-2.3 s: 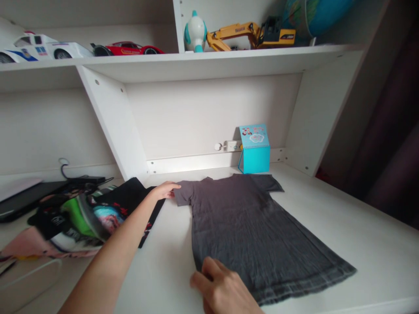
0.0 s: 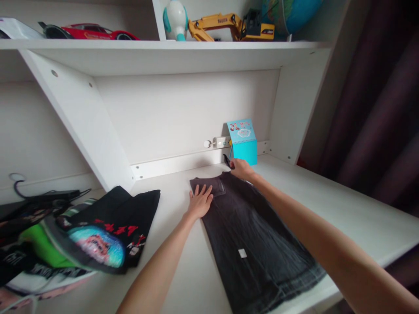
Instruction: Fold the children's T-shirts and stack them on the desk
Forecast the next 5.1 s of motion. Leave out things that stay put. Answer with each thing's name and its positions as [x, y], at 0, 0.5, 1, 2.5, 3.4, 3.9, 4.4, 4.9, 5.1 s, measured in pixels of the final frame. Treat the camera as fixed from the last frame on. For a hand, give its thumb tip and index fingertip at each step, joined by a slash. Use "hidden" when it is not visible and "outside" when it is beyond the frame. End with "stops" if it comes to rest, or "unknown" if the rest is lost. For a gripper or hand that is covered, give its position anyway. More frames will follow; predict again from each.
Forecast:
dark gray T-shirt: [252, 232] [247, 236] [249, 237] [243, 229] [255, 245] [234, 213] [232, 212] [239, 176] [247, 231]
left hand: [212, 195]/[211, 187] [210, 195]/[212, 185] [210, 185]/[210, 184] [217, 184]/[206, 177] [255, 282]/[265, 289] [210, 193]/[208, 192] [205, 197]/[204, 194] [198, 182]/[201, 177] [199, 227]/[207, 213]
right hand: [233, 170]/[231, 169] [249, 205]/[248, 199] [307, 260]/[298, 259] [255, 235]/[244, 210] [330, 263]/[304, 255] [237, 186]/[237, 186] [238, 190]/[238, 187] [268, 190]/[260, 181] [273, 241]/[258, 243]

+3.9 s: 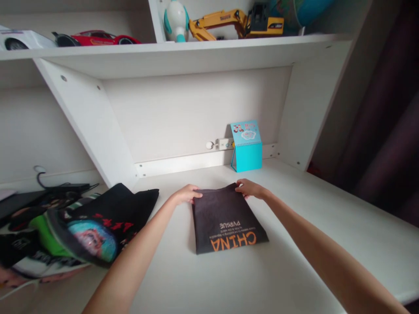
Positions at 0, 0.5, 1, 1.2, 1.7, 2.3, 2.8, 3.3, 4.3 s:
dark gray T-shirt: [226, 220] [226, 219] [222, 187] [227, 245] [239, 237] [265, 220] [330, 205] [331, 208] [338, 218]
black T-shirt with colorful print: [113, 222] [113, 222] [113, 222] [113, 222] [113, 222] [113, 222] [113, 222] [107, 226] [197, 232]
left hand: [206, 197]/[204, 195] [202, 199]/[202, 197] [188, 187]/[193, 181] [188, 232]/[198, 218] [211, 250]/[215, 240] [196, 237]/[201, 221] [196, 237]/[201, 224] [151, 206]/[152, 200] [227, 282]/[225, 284]
right hand: [235, 190]/[235, 190] [237, 195]/[237, 191] [257, 202]/[248, 192] [257, 258]/[242, 258] [250, 245]/[241, 234] [264, 238]/[256, 219] [343, 220]/[321, 214] unknown

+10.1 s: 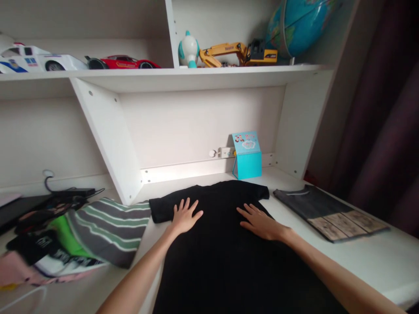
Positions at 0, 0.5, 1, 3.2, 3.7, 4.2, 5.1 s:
black T-shirt with colorful print: [229, 249] [231, 241] [230, 238] [241, 238] [242, 241] [244, 242] [235, 237]
left hand: [204, 211]/[199, 200] [202, 212]/[198, 201] [202, 212]/[199, 201] [188, 172]/[185, 166] [207, 177]/[206, 172] [207, 208]/[201, 195] [207, 209]/[204, 195]
right hand: [242, 224]/[238, 208] [249, 184]/[251, 183] [243, 181]/[241, 178] [228, 289]/[221, 280] unknown

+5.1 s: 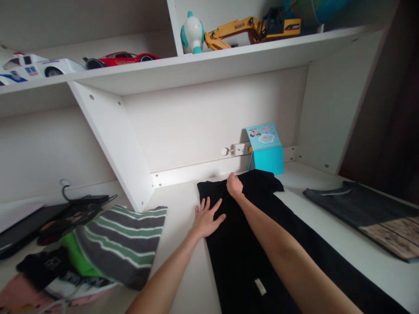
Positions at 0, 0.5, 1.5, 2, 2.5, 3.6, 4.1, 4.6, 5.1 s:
black T-shirt with colorful print: [262, 249] [277, 267] [282, 270] [282, 267] [277, 277] [274, 277] [272, 276] [261, 271] [260, 254]
left hand: [226, 216]/[220, 200] [219, 210]/[219, 200] [225, 215]/[223, 206] [221, 212]/[223, 206] [221, 212]/[223, 207] [232, 195]/[232, 189] [240, 196]/[242, 195] [214, 186]/[216, 187] [225, 194]/[228, 193]
right hand: [227, 180]/[230, 178] [232, 220]/[230, 211] [281, 191]/[281, 191] [276, 177]/[278, 179] [228, 206]/[224, 206] [381, 307]/[383, 302] outside/[387, 311] outside/[350, 295] unknown

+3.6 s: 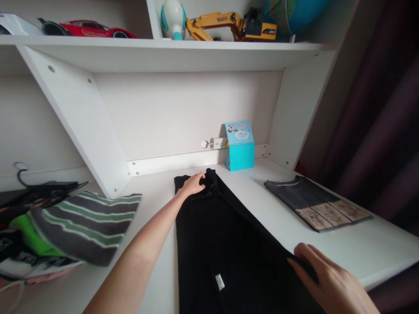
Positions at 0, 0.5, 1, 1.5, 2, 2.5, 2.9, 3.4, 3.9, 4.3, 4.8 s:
black T-shirt with colorful print: [226, 249] [225, 248] [221, 247] [220, 233] [220, 228] [218, 234] [218, 247] [218, 257] [214, 252] [213, 253] [215, 256]
left hand: [204, 185]/[205, 179] [211, 185]/[212, 185] [189, 176]/[191, 177] [197, 183]/[200, 183] [209, 182]/[208, 167] [197, 187]/[194, 180] [198, 187]/[195, 181] [199, 185]/[198, 180] [217, 194]/[211, 185] [202, 204]/[198, 192] outside
right hand: [289, 261]/[293, 257] [291, 265]/[294, 264] [287, 263]/[268, 253] unknown

